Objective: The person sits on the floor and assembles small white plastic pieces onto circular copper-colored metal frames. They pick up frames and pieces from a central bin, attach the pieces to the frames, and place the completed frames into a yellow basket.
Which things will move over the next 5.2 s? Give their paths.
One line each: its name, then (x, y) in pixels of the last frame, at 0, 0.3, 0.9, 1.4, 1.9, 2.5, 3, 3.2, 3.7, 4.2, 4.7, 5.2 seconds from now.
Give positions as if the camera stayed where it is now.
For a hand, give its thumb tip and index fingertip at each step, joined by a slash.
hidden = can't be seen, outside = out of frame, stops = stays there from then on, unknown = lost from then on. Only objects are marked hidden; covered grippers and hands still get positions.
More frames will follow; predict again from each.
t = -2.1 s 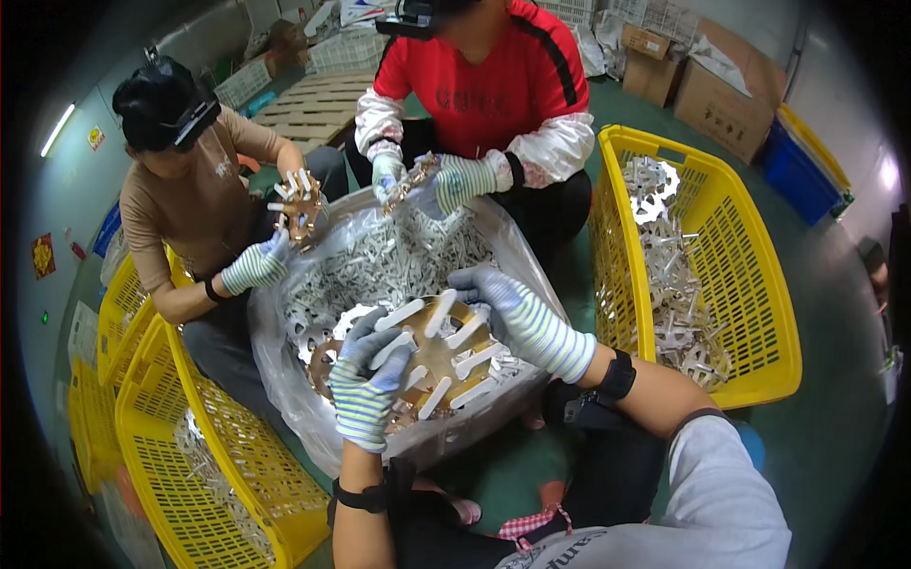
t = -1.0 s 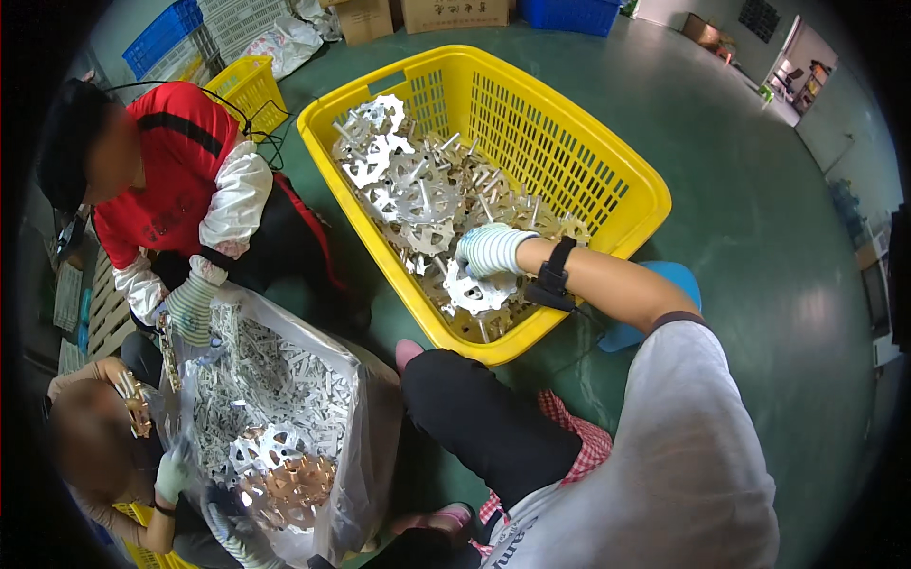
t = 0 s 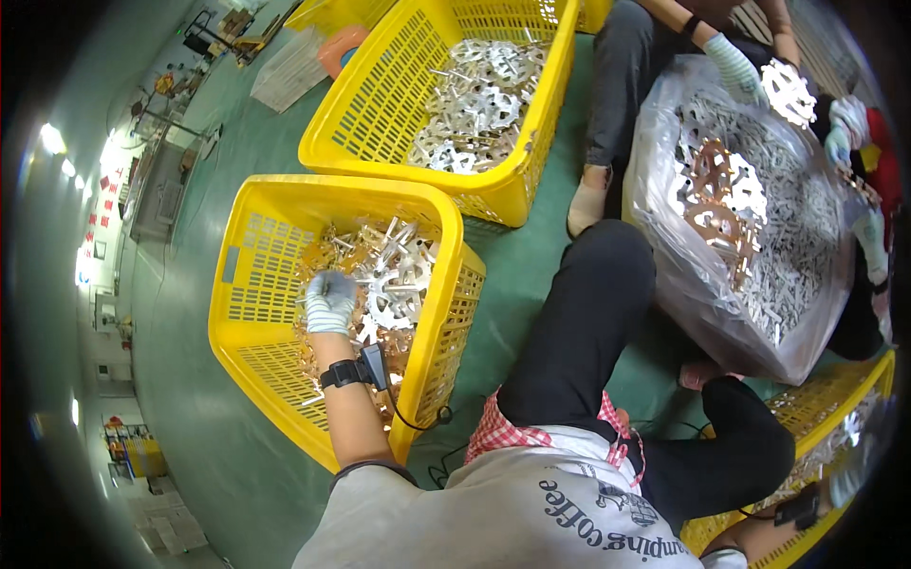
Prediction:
round copper frame: hidden (387, 271) (725, 221) (792, 305) (790, 206) (783, 179) (802, 244) (803, 259) (801, 246) (820, 274) stops
left hand: (323, 268)/(328, 265) (384, 259)/(378, 247) (675, 273)/(709, 246) (816, 271)/(815, 256) (793, 192)/(794, 172) (793, 159)/(789, 139) (813, 247)/(812, 239) (812, 271)/(810, 261) (807, 243)/(806, 242) (817, 265)/(816, 265) (812, 254)/(818, 250) (818, 279)/(825, 260)

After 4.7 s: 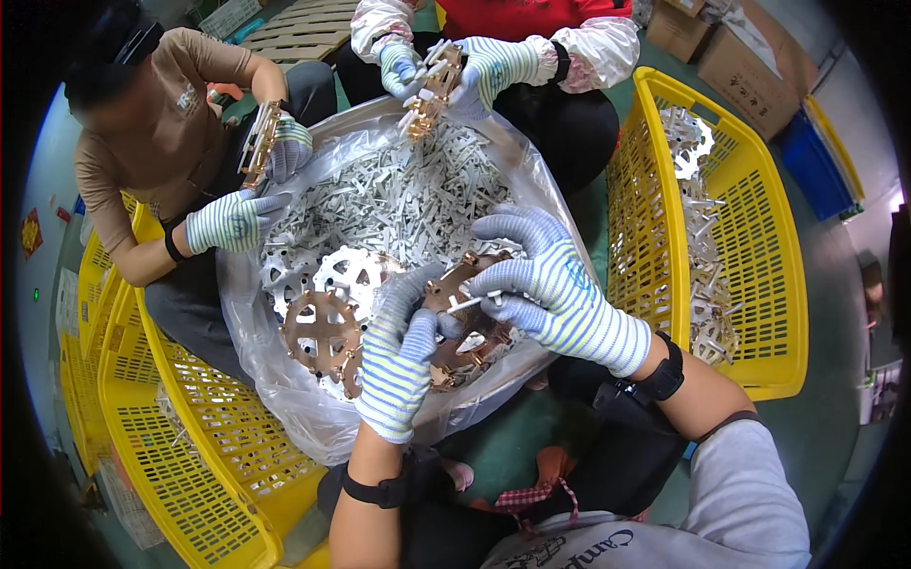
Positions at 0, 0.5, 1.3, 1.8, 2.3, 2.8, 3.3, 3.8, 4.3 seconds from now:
round copper frame: (467, 310) (461, 314) (489, 357) (447, 326) (470, 325) (466, 330) (464, 328) (464, 324) (452, 326)
white plastic piece: (464, 304) (480, 315) (475, 299) hidden hidden hidden hidden hidden hidden
left hand: (429, 314)/(436, 275) (464, 328)/(448, 287) (445, 314)/(442, 291) (420, 310)/(421, 285) (445, 316)/(451, 290) (442, 316)/(449, 289) (434, 319)/(440, 289) (435, 328)/(439, 296) (473, 339)/(443, 300)
right hand: (490, 309)/(482, 286) (488, 329)/(483, 307) (490, 320)/(488, 276) (508, 289)/(488, 255) (487, 330)/(465, 310) (485, 330)/(473, 312) (481, 339)/(465, 318) stops

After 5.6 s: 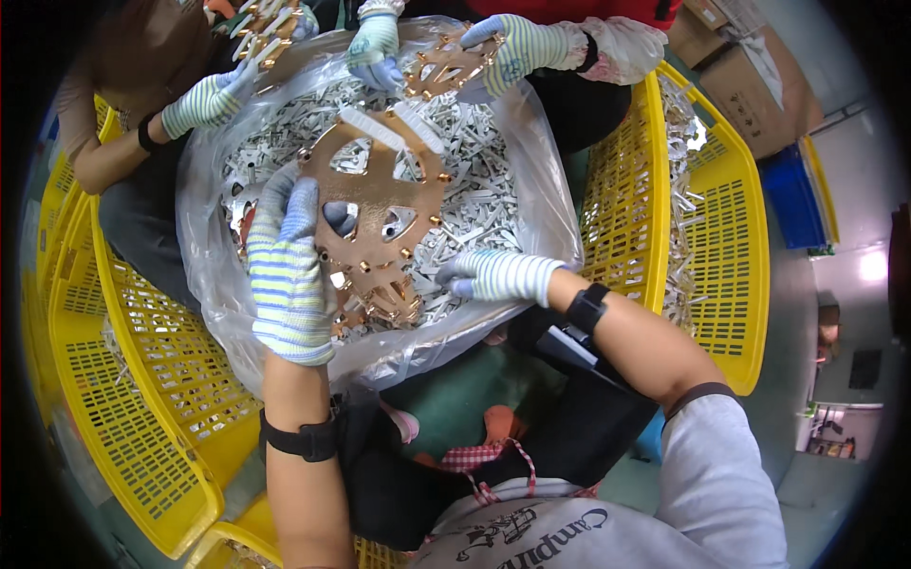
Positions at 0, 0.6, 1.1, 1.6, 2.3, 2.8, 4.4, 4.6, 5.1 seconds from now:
round copper frame: (372, 189) (367, 222) (425, 280) (420, 278) (443, 284) (446, 247) (454, 225) (457, 222) (446, 235)
white plastic piece: (419, 127) (425, 194) hidden hidden hidden hidden hidden hidden hidden
white plastic piece: (372, 128) (396, 180) hidden hidden hidden hidden hidden hidden hidden
white plastic piece: hidden (460, 219) (456, 198) (512, 214) (439, 228) (448, 228) (447, 235) (447, 236) hidden
left hand: (305, 184)/(304, 165) (317, 188)/(325, 167) (418, 234)/(414, 231) (411, 235)/(408, 236) (439, 252)/(430, 239) (413, 228)/(416, 205) (474, 254)/(444, 203) (477, 258)/(445, 207) (425, 208)/(422, 195)
right hand: (457, 291)/(443, 280) (478, 221)/(472, 220) (487, 194)/(468, 193) (521, 157)/(505, 170) (462, 249)/(457, 222) (470, 243)/(454, 227) (476, 255)/(454, 234) (474, 257)/(449, 240) (485, 249)/(475, 219)

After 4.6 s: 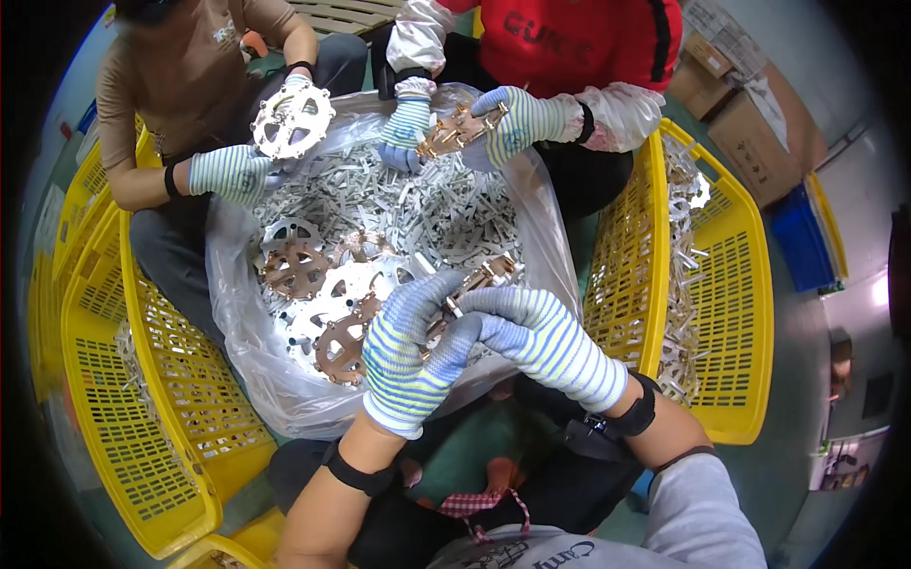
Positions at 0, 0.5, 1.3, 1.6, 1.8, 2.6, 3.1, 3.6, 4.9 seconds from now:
round copper frame: (463, 294) (453, 305) (466, 335) (438, 301) (460, 309) (443, 302) (455, 308) (461, 306) (445, 306)
white plastic piece: hidden hidden hidden (514, 302) (497, 311) (482, 296) (472, 285) (460, 301) hidden
left hand: (478, 326)/(454, 282) (437, 280)/(435, 267) (461, 328)/(450, 273) (454, 306)/(447, 280) (490, 326)/(474, 313) (462, 309)/(450, 308) (445, 299)/(442, 263) (441, 306)/(448, 271) (472, 325)/(445, 287)
right hand: (475, 326)/(456, 308) (484, 320)/(478, 293) (484, 311)/(503, 288) (519, 258)/(487, 254) (500, 274)/(476, 257) (467, 319)/(467, 306) (488, 303)/(482, 281) (474, 312)/(460, 307) (469, 331)/(457, 313)

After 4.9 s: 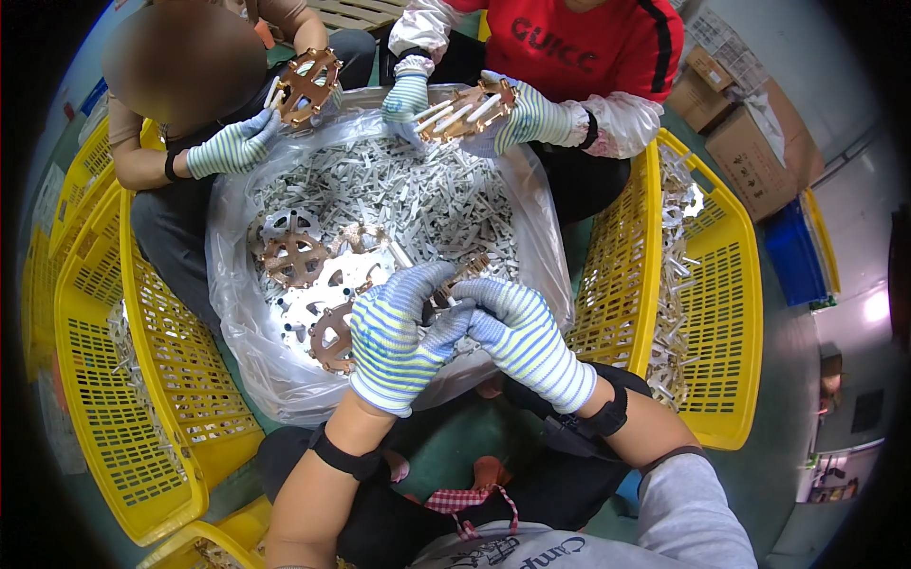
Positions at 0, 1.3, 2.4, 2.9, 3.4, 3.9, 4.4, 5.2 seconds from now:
round copper frame: (444, 292) (442, 346) (463, 335) (450, 351) (452, 346) (448, 298) (451, 301) (428, 264)
white plastic piece: hidden (494, 381) hidden hidden hidden hidden hidden (455, 299)
white plastic piece: hidden (490, 351) hidden hidden hidden hidden hidden (422, 317)
white plastic piece: hidden (474, 310) hidden hidden hidden hidden hidden (393, 326)
white plastic piece: hidden hidden (501, 303) (457, 294) (447, 293) (437, 292) (442, 289) (402, 280)
left hand: (470, 310)/(445, 273) (438, 297)/(423, 250) (492, 337)/(475, 301) (449, 305)/(439, 295) (468, 320)/(453, 291) (446, 307)/(444, 269) (434, 296)/(444, 262) (387, 246)/(386, 231)
right hand: (466, 317)/(455, 300) (478, 325)/(454, 282) (507, 271)/(497, 238) (481, 303)/(459, 280) (469, 308)/(463, 281) (488, 288)/(482, 266) (461, 315)/(454, 292) (512, 237)/(507, 227)

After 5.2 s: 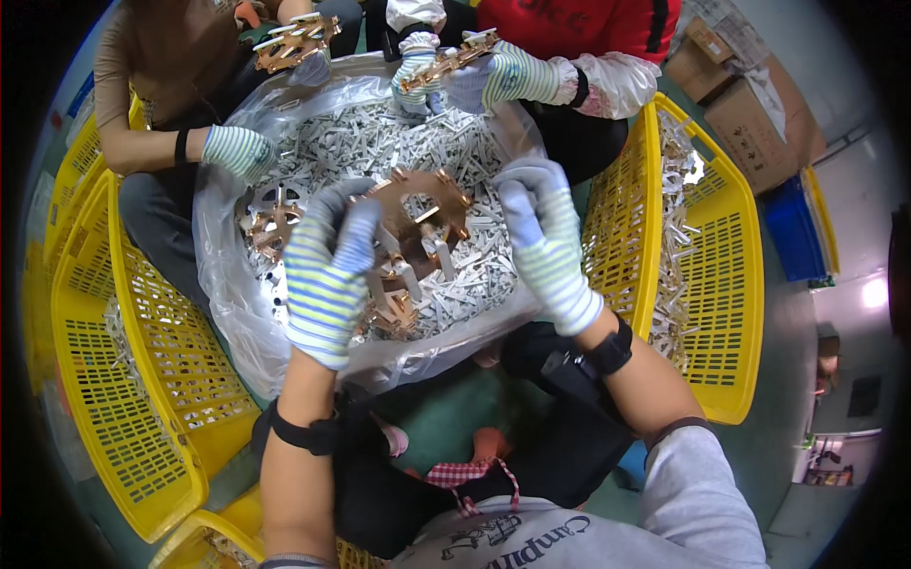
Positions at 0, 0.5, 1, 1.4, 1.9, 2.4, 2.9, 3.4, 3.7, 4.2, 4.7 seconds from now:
round copper frame: (414, 223) (413, 249) (407, 237) (390, 232) (386, 233) (417, 322) (441, 320) (430, 275) (432, 266) (433, 261) (452, 296)
white plastic piece: (444, 260) (461, 268) (457, 252) (444, 233) (442, 235) (448, 366) (472, 358) hidden hidden hidden hidden
white plastic piece: (410, 280) (431, 302) (436, 290) (429, 272) (426, 274) (409, 374) (434, 370) hidden hidden hidden hidden
white plastic piece: (379, 292) (390, 312) (400, 309) (399, 298) (401, 300) (371, 367) (396, 365) hidden hidden hidden hidden
white plastic piece: (387, 242) (369, 257) (365, 260) (356, 263) (359, 262) hidden hidden hidden hidden hidden hidden
white plastic piece: hidden hidden hidden hidden hidden (453, 216) (434, 258) (429, 257) (424, 255) (417, 251) hidden
left hand: (369, 206)/(370, 191) (366, 216)/(366, 201) (347, 219)/(353, 199) (334, 216)/(338, 202) (345, 219)/(348, 189) (420, 277)/(414, 233) (428, 273)/(430, 247) (411, 260)/(419, 232) (412, 262)/(420, 230) (429, 269)/(422, 236) (475, 305)/(465, 277)
right hand: (504, 194)/(499, 184) (459, 300)/(456, 288) (472, 334)/(463, 316) (487, 338)/(475, 318) (463, 327)/(452, 314) (476, 204)/(467, 216) (459, 271)/(447, 249) (448, 275)/(431, 259) (443, 279)/(423, 262) (436, 286)/(413, 278) (497, 202)/(467, 216)

